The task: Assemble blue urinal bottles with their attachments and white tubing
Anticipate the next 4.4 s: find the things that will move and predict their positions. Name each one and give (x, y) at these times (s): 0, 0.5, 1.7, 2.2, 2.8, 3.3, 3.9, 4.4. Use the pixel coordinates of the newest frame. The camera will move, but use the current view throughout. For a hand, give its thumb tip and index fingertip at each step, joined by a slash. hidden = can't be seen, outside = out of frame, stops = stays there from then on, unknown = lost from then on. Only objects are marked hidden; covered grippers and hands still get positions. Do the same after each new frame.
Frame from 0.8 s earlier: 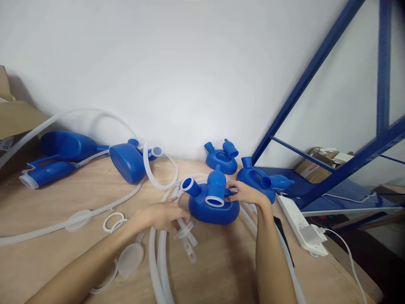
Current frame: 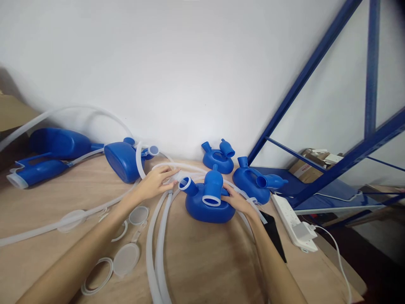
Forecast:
blue urinal bottle: (209, 209) (209, 209) (209, 210) (209, 209) (209, 209) (209, 208) (208, 208) (207, 201)
blue funnel attachment with white rim: (213, 187) (212, 187) (212, 187) (212, 186) (211, 186) (211, 185) (212, 186) (209, 179)
white connector cap with short tube: (177, 178) (186, 182) (195, 181) (196, 180) (197, 179) (191, 180) (181, 180) (185, 171)
left hand: (177, 180)/(181, 170) (189, 192)/(191, 174) (200, 185)/(196, 185) (198, 187)/(197, 186) (196, 187)/(196, 186) (195, 186)/(197, 173) (163, 162)/(167, 151) (163, 203)/(156, 202)

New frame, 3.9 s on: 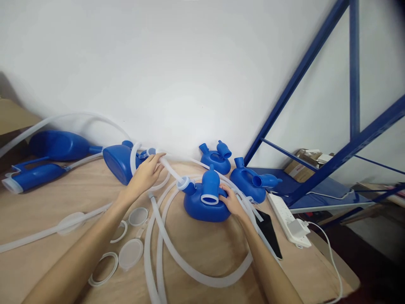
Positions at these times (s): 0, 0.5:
white connector cap with short tube: (180, 180) (184, 172)
left hand: (163, 163)/(166, 153) (163, 204)/(156, 203)

